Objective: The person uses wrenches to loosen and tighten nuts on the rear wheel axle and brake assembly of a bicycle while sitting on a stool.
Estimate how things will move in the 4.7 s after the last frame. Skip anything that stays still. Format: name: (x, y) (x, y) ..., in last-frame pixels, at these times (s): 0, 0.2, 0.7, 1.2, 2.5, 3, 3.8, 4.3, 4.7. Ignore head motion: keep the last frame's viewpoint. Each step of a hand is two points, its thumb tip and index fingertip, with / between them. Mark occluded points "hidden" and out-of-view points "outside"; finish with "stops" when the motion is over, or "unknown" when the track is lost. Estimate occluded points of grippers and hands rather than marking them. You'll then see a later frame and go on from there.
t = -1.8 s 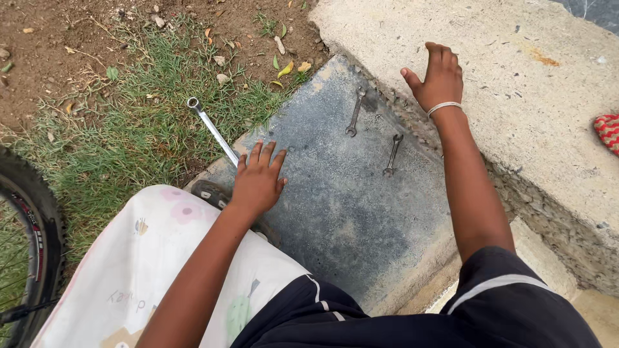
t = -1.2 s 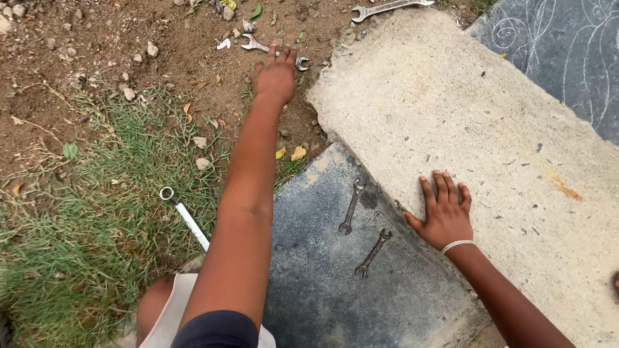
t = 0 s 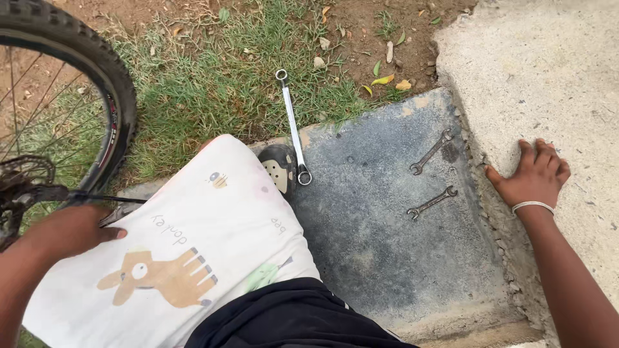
large steel open-end wrench: (108, 217) (86, 206) (103, 188) (114, 143) (168, 103) (186, 101) (147, 82) (135, 79) (153, 105)
left hand: (128, 231)/(111, 217) (107, 226)/(80, 220) (36, 186)/(72, 169) (100, 164)/(113, 143) (145, 139)/(142, 131) (163, 150)/(186, 146) (123, 108)/(124, 101) (114, 109)/(117, 109) (88, 100)/(106, 114)
right hand: (490, 172)/(527, 148) (501, 196)/(538, 182) (119, 189)/(121, 178) (122, 148)/(112, 137) (166, 118)/(182, 116) (171, 108)/(159, 105) (147, 65)/(147, 70) (137, 61)/(133, 68) (181, 98)/(183, 111)

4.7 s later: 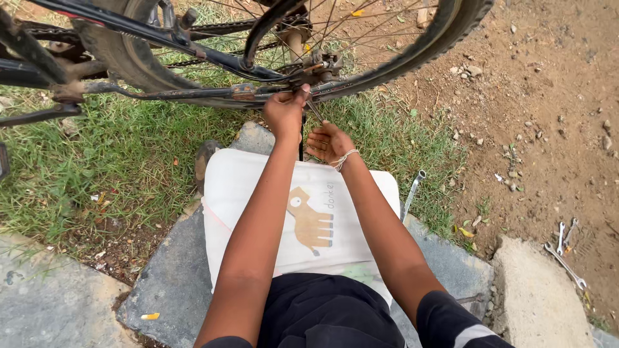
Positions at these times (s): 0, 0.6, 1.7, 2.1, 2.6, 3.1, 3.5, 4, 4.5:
large steel open-end wrench: (318, 116) (328, 138) hidden hidden (320, 174) (322, 171) (429, 148) (368, 150) (361, 160)
left hand: (308, 89)/(300, 101) (301, 124)/(297, 131) (284, 182)/(282, 183) (294, 179)/(293, 180) (288, 165)/(300, 162) (309, 170)/(322, 160) (295, 126)/(309, 91) (288, 123)/(300, 94) (301, 126)/(300, 92)
right hand: (329, 124)/(319, 131) (342, 152)/(355, 136) (350, 181)/(351, 171) (347, 174)/(347, 166) (332, 178)/(347, 160) (333, 182)/(336, 176) (397, 158)/(391, 154) (366, 161)/(361, 170) (354, 171)/(348, 184)

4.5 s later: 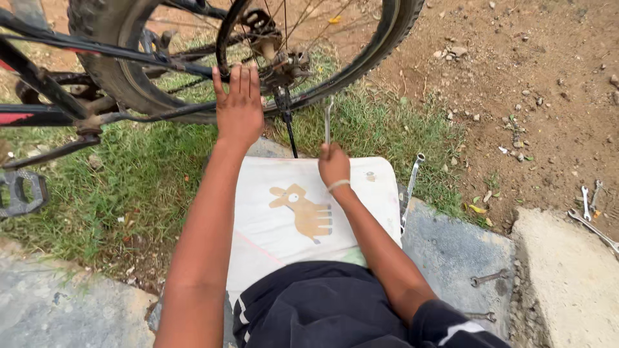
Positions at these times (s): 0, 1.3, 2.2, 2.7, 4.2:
large steel open-end wrench: (328, 130) (371, 112) (398, 136) (356, 111) (361, 122)
right hand: (322, 141)/(322, 155) (349, 131)/(340, 137) (359, 122)/(348, 117) (335, 133)/(327, 137) (332, 120)/(328, 128)

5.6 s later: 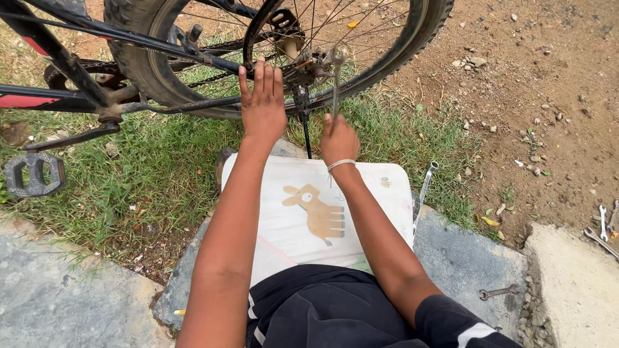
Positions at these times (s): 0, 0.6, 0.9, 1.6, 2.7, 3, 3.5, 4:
large steel open-end wrench: (337, 95) (315, 105) (349, 97) (346, 137) (340, 164) (339, 162) (514, 82) (401, 94)
thin black brake cable: (208, 60) (238, 89) (241, 95) (246, 94) (258, 110) (258, 116) stops
left hand: (275, 98)/(276, 69) (278, 105)/(278, 86) (278, 114)/(275, 89) (285, 106)/(283, 102) (301, 86)/(294, 95) (300, 101)/(296, 105) (301, 108)/(297, 109) (297, 110)/(292, 115)
right hand: (330, 112)/(332, 124) (328, 121)/(336, 128) (329, 117)/(334, 126) (337, 158)/(342, 171) (332, 171)/(331, 183) (332, 170)/(330, 182) (451, 102)/(440, 100) (382, 121)/(376, 124)

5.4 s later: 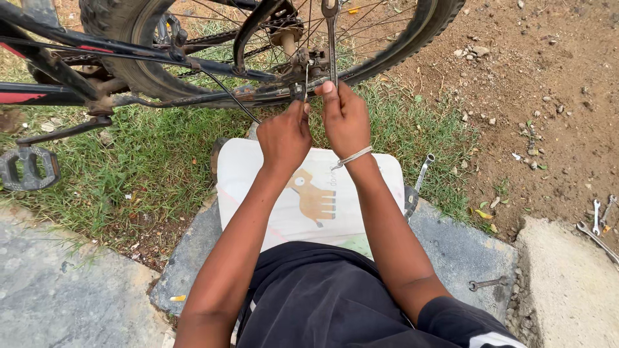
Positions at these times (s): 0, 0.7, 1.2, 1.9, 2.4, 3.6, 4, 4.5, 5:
large steel open-end wrench: (333, 56) (342, 127) (329, 98) (342, 94) (339, 103) (329, 87) (330, 98) (325, 136) (362, 163)
left hand: (305, 109)/(300, 119) (304, 110)/(296, 115) (303, 108)/(296, 117) (304, 106)/(296, 115) (301, 105)/(294, 112) (297, 90)/(292, 95) (300, 70)/(308, 79) (300, 107)/(298, 108) (300, 114)/(295, 111)
right hand: (327, 86)/(319, 98) (344, 140)/(346, 151) (324, 118)/(333, 120) (333, 123)/(342, 124) (355, 124)/(353, 117) (343, 105)/(346, 101) (343, 114)/(346, 112) (331, 146)/(335, 144) (358, 169)/(353, 166)

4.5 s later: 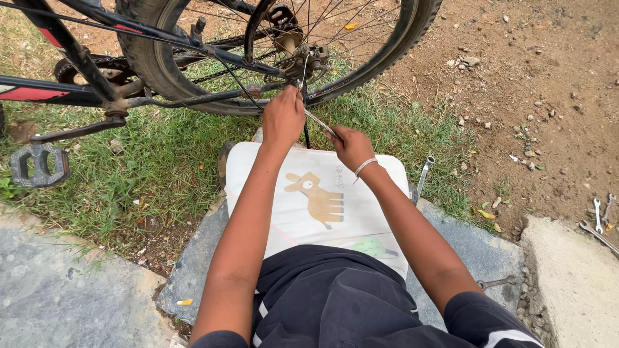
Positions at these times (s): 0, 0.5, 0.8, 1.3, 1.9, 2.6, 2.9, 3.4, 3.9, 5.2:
large steel open-end wrench: (322, 125) (357, 153) (501, 55) (346, 95) (389, 73) (351, 96) (317, 85) (333, 89) (361, 94) (346, 104)
thin black brake cable: (262, 110) (260, 108) (260, 109) (260, 107) (262, 111) (260, 113) (259, 114) (258, 109) (268, 88) (254, 93)
left hand: (298, 96)/(296, 98) (298, 102)/(294, 99) (298, 101)/(296, 99) (298, 104)/(295, 102) (298, 106)/(295, 104) (299, 107)/(296, 103) (298, 100)/(295, 103) (296, 99)/(292, 101) (313, 65)/(311, 64) (297, 48)/(299, 36)
right hand: (328, 133)/(331, 132) (353, 158)/(348, 156) (477, 81)/(470, 67) (335, 110)/(340, 127) (370, 94)/(363, 109) (343, 116)/(342, 114) (309, 98)/(303, 108) (331, 101)/(324, 114) (356, 115)/(347, 114) (344, 121)/(339, 118)

